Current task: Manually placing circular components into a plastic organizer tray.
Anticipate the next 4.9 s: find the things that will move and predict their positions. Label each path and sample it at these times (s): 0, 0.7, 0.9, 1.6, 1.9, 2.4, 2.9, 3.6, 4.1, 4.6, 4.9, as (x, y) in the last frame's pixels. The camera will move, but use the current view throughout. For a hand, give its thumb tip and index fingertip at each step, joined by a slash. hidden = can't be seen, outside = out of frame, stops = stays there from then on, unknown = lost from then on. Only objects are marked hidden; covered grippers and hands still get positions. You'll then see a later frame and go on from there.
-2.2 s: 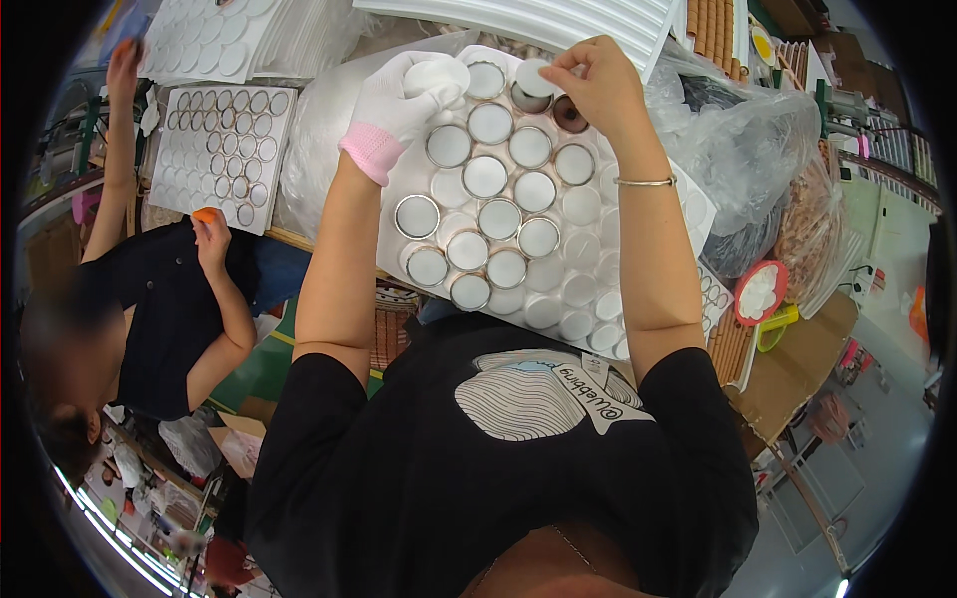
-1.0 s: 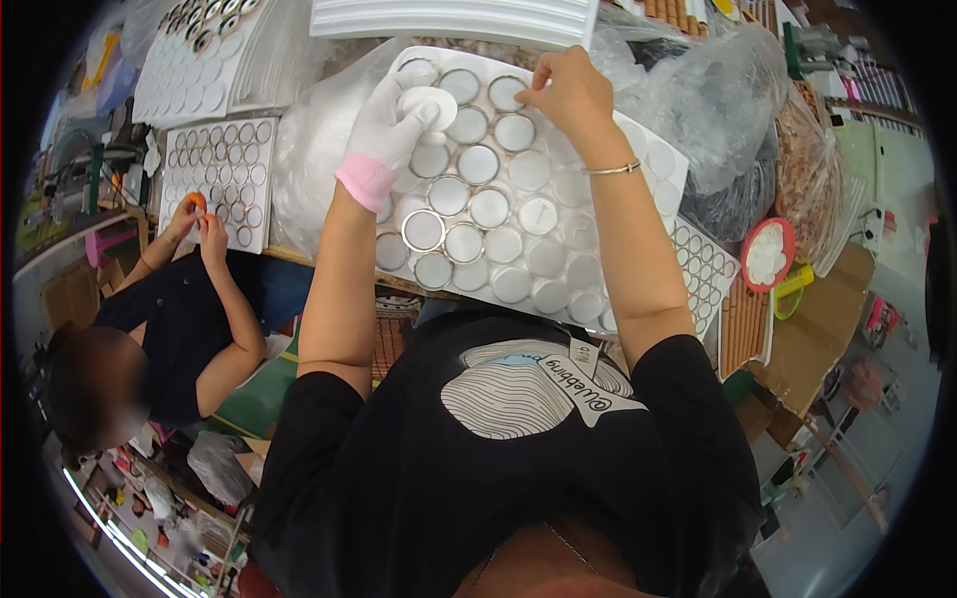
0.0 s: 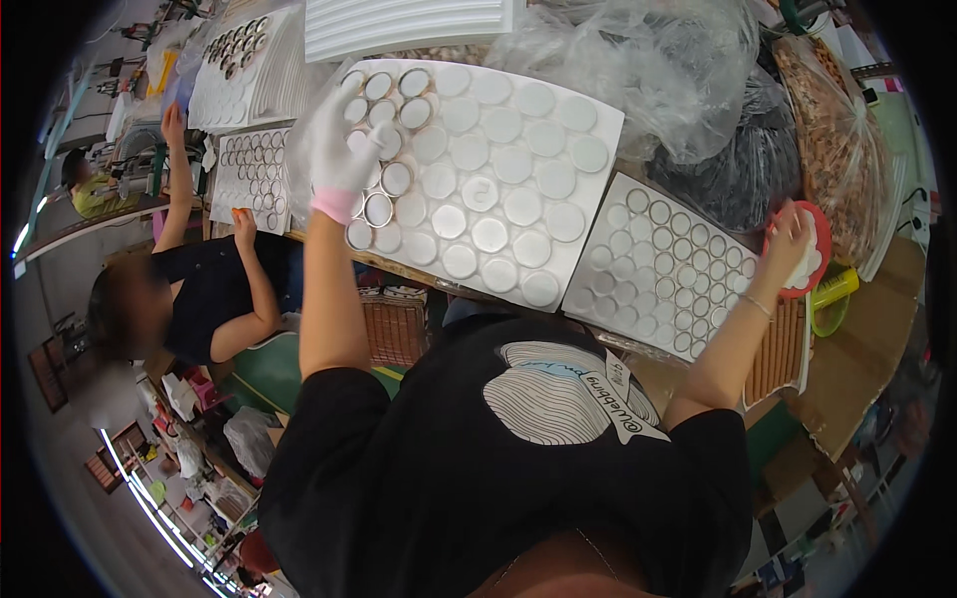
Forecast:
round metal lid: (354, 82) (361, 80) (364, 87) (363, 104) (378, 98) (354, 93) (636, 221) (613, 197) hidden hidden hidden
round metal lid: (414, 82) (424, 86) (427, 115) (402, 108) (394, 114) (389, 100) (659, 291) (666, 313) (664, 327) (663, 330) hidden
round metal lid: (414, 112) (414, 112) (414, 112) (384, 116) hidden hidden hidden hidden hidden hidden hidden
left hand: (386, 118)/(359, 86) (376, 84)/(352, 66) (353, 85)/(346, 68) (362, 111)/(363, 77) (377, 106)/(384, 79) (362, 100)/(371, 87) (643, 231)/(654, 217) (618, 208)/(625, 179) (636, 231)/(632, 224) (586, 219)/(583, 211) (586, 225)/(589, 210)
right hand: (787, 202)/(797, 207) (425, 78)/(444, 64) (430, 104)/(446, 88) (388, 121)/(412, 92) (385, 129)/(410, 101) (392, 112)/(402, 108) (651, 280)/(653, 286) (662, 302)/(670, 307) (664, 326)/(668, 328) (661, 330)/(672, 333) (652, 310)/(668, 305)

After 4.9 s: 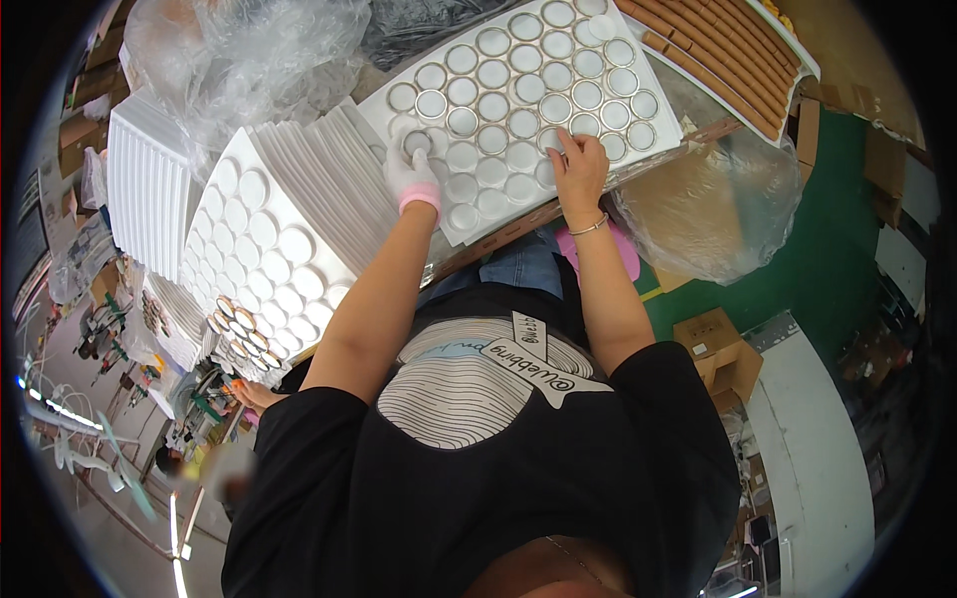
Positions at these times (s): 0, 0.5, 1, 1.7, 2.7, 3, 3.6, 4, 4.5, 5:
round metal lid: (223, 318) (223, 318) (223, 318) (235, 302) hidden hidden hidden hidden hidden hidden
round metal lid: (229, 302) (229, 302) (229, 302) (227, 300) (436, 166) (488, 151) (493, 166) hidden hidden hidden
left hand: (418, 153)/(408, 138) (418, 149)/(394, 134) (251, 329)/(230, 323) (224, 313)/(205, 307) (229, 311)/(221, 299) (234, 315)/(224, 304) (201, 313)/(192, 303) (395, 122)/(390, 105) (403, 124)/(390, 116) (414, 164)/(415, 152)
right hand: (553, 151)/(561, 131) (469, 132)/(470, 109) (450, 110)/(453, 92) (231, 293)/(221, 278) (424, 161)/(442, 146) (480, 146)/(493, 135) (493, 160)/(507, 151) (424, 155)/(431, 134) (432, 172)/(436, 162) (446, 170)/(454, 171)

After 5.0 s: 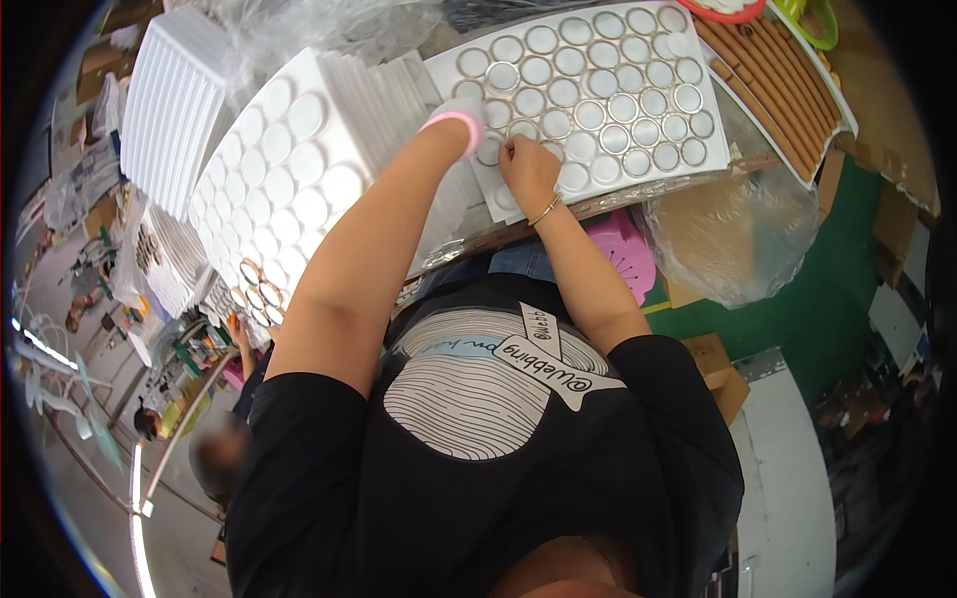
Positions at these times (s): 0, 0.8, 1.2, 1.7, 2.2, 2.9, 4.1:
round metal lid: (243, 292) (243, 292) (251, 286) (243, 311) (267, 308) hidden hidden
round metal lid: (254, 284) (254, 284) (262, 265) (258, 266) (278, 293) (618, 156) hidden
round metal lid: (262, 313) (262, 313) (262, 313) (262, 313) (270, 317) (258, 305) (552, 172)
left hand: (474, 134)/(475, 122) (267, 299)/(228, 286) (264, 276)/(242, 278) (233, 307)/(222, 299) (284, 305)/(250, 298) (252, 303)/(242, 303) (553, 175)/(547, 156)
right hand: (504, 147)/(512, 150) (318, 260)/(321, 244) (272, 250)/(260, 234) (271, 252)/(261, 235) (292, 280)/(280, 266) (611, 148)/(622, 146) (568, 186)/(571, 171)

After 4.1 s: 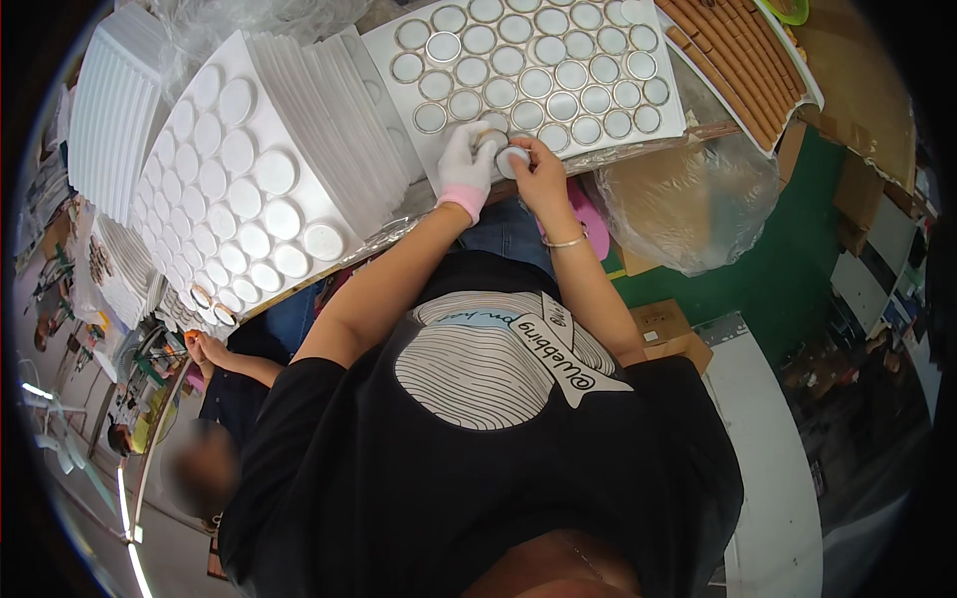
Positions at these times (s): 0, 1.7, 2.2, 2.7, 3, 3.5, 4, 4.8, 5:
round metal lid: (224, 314) (217, 323) (257, 274) (483, 159) stops
round metal lid: (200, 296) (200, 295) (236, 344) (453, 172) stops
left hand: (492, 146)/(484, 127) (220, 283)/(201, 282) (254, 333)/(252, 316) (455, 177)/(454, 156) (449, 188)/(439, 157) (462, 217)/(461, 168) (456, 175)/(413, 144) (363, 296)/(384, 249) (186, 326)/(194, 305)
right hand: (508, 156)/(511, 141) (241, 323)/(223, 297) (299, 279)/(282, 240) (494, 176)/(494, 143) (491, 179)/(484, 152) (490, 171)/(487, 148) (667, 114)/(683, 116) (638, 43)/(647, 44) (638, 22)/(657, 23)

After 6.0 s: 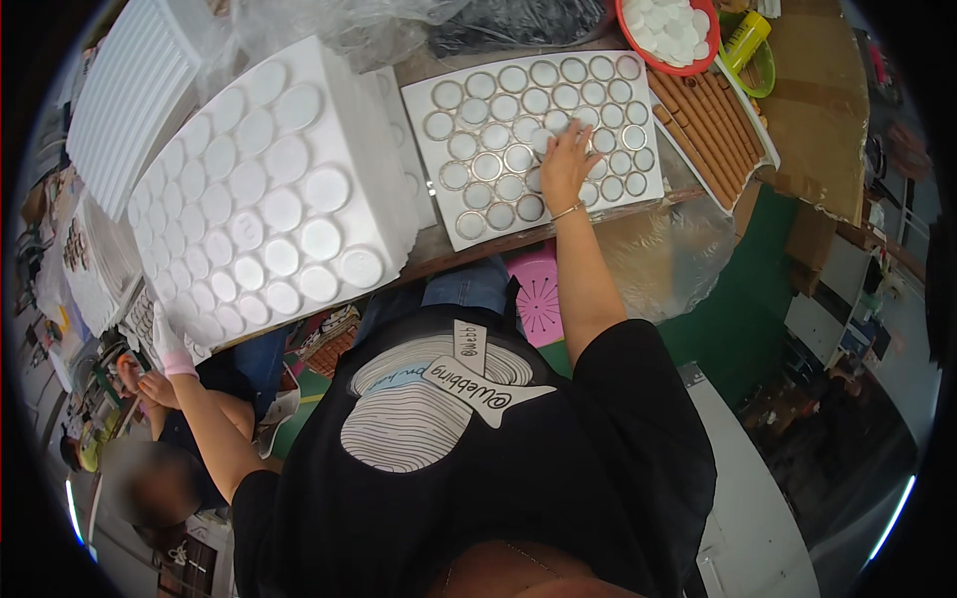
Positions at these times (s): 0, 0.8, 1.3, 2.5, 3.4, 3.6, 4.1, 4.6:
white liner disc: (581, 108) (329, 206) hidden (207, 327) (215, 347) stops
white plastic organizer tray: (251, 202) (235, 231) (215, 257) (181, 258) (183, 267) (185, 267) (176, 274) (183, 264)
round metal lid: hidden hidden hidden (223, 303) (221, 317) (219, 325) hidden hidden
left hand: (159, 304)/(165, 298) (175, 277)/(173, 267) (159, 299)/(152, 277) (208, 314)/(188, 302) (217, 327)/(204, 311) (212, 325)/(200, 311) (222, 319)/(203, 309) (197, 341)/(187, 337)
right hand: (555, 140)/(564, 139) (360, 185)/(372, 183) (281, 346)/(279, 341) (215, 300)/(224, 297) (233, 319)/(230, 317) (230, 316)/(230, 311) (217, 316)/(216, 310) (244, 322)/(237, 318)

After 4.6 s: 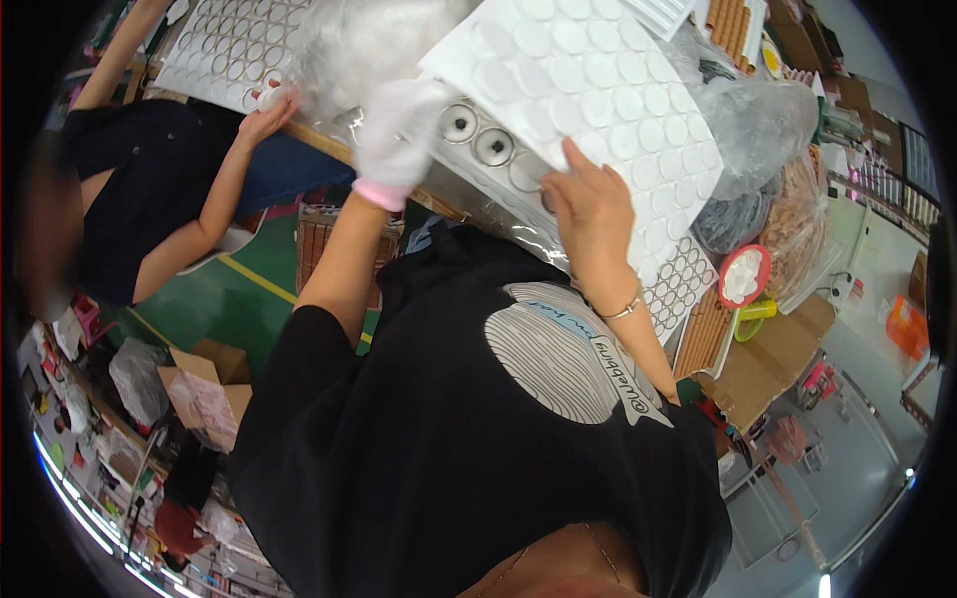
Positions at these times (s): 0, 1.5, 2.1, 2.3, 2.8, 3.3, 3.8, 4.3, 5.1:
white plastic organizer tray: (591, 105) (811, 152) (812, 323) (801, 350) (665, 361) (634, 337) (639, 332) (648, 335) (638, 261)
round metal lid: hidden hidden (777, 236) (757, 263) (696, 358) (668, 333) (623, 269) (650, 251) (661, 268)
left hand: (430, 115)/(433, 98) (447, 128)/(454, 109) (715, 250)/(730, 166) (749, 277)/(764, 205) (676, 361)/(704, 357) (653, 330)/(657, 324) (605, 273)/(611, 269) (635, 240)/(642, 240) (630, 254)/(648, 253)
right hand: (552, 193)/(553, 184) (815, 240)/(820, 238) (810, 420)/(810, 416) (785, 427)/(786, 422) (667, 375)/(662, 370) (650, 373)/(646, 371) (645, 371)/(637, 363) (644, 368)/(638, 359) (624, 319)/(621, 315)

